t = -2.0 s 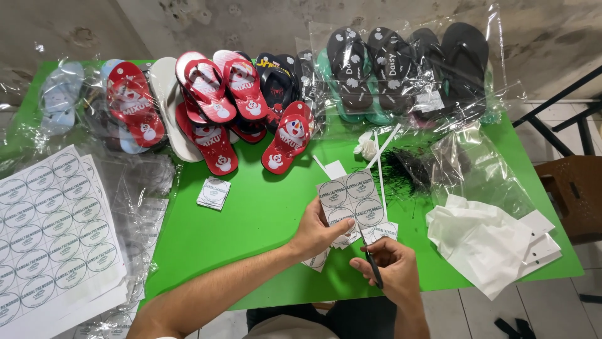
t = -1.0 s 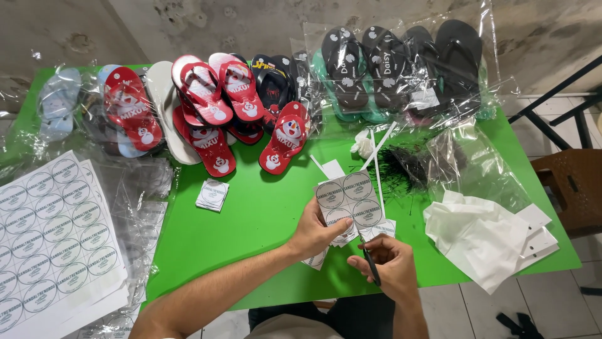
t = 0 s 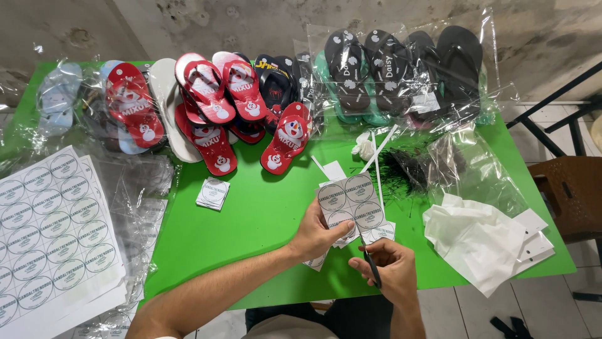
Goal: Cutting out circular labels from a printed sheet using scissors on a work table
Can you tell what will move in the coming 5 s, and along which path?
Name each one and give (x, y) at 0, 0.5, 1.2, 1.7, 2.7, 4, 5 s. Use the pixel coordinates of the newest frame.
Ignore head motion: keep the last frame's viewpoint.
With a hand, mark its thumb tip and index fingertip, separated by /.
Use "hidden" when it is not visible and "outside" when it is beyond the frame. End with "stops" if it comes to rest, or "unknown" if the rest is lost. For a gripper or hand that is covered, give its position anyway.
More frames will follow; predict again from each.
small sheet of circular labels: (351, 203) (350, 204) (351, 207) (351, 208) (352, 211) (355, 214) (356, 214)

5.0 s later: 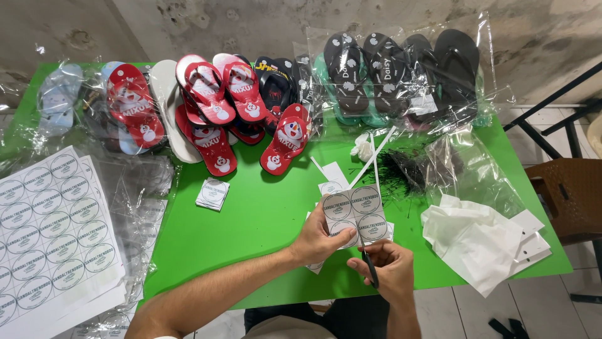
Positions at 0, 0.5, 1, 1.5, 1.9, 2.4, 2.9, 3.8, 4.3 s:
small sheet of circular labels: (355, 215) (355, 216) (355, 217) (357, 219) (356, 220) (345, 204) (343, 198) (346, 197) (348, 197)
left hand: (355, 233)/(349, 205) (356, 233)/(350, 205) (355, 233)/(350, 205) (356, 234)/(351, 205) (350, 224)/(349, 205) (337, 211)/(329, 206) (342, 209)/(339, 193) (349, 218)/(344, 201) (350, 219)/(344, 200)

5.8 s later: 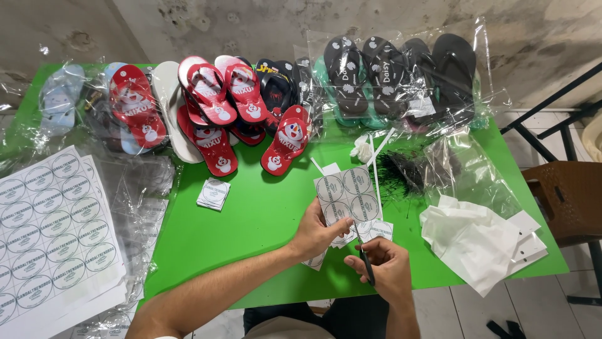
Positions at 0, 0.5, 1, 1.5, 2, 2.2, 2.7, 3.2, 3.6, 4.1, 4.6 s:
small sheet of circular labels: (347, 197) (349, 200) (351, 201) (351, 203) (349, 205) stops

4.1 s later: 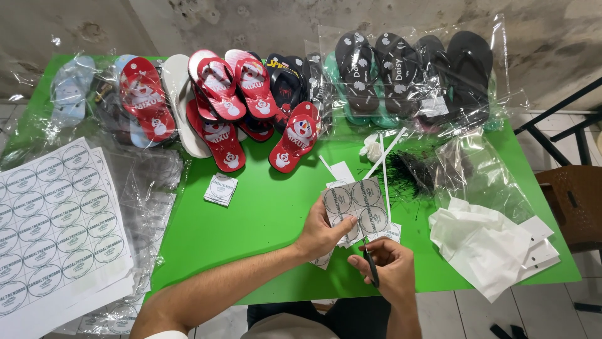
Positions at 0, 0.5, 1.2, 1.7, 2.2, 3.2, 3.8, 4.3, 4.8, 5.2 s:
left hand: (357, 219)/(352, 197) (357, 220)/(351, 197) (356, 218)/(346, 200) (356, 219)/(347, 202) (356, 220)/(346, 202) (356, 220)/(347, 202) (357, 221)/(347, 201) (355, 220)/(351, 206) (358, 221)/(360, 216) (356, 218)/(357, 220)

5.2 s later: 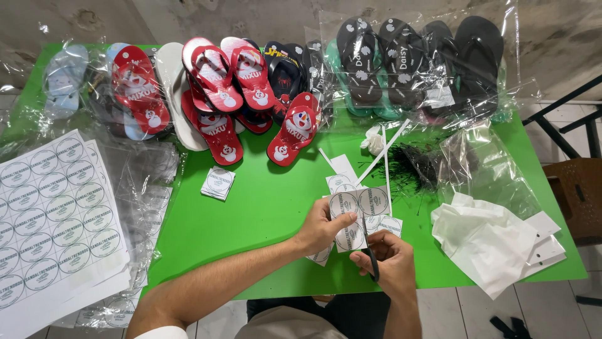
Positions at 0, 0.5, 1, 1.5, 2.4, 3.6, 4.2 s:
left hand: (356, 213)/(356, 215) (358, 215)/(358, 219) (357, 214)/(356, 220) (358, 214)/(357, 224) (360, 215)/(351, 227) (360, 216)/(364, 219) (361, 215)/(360, 223)

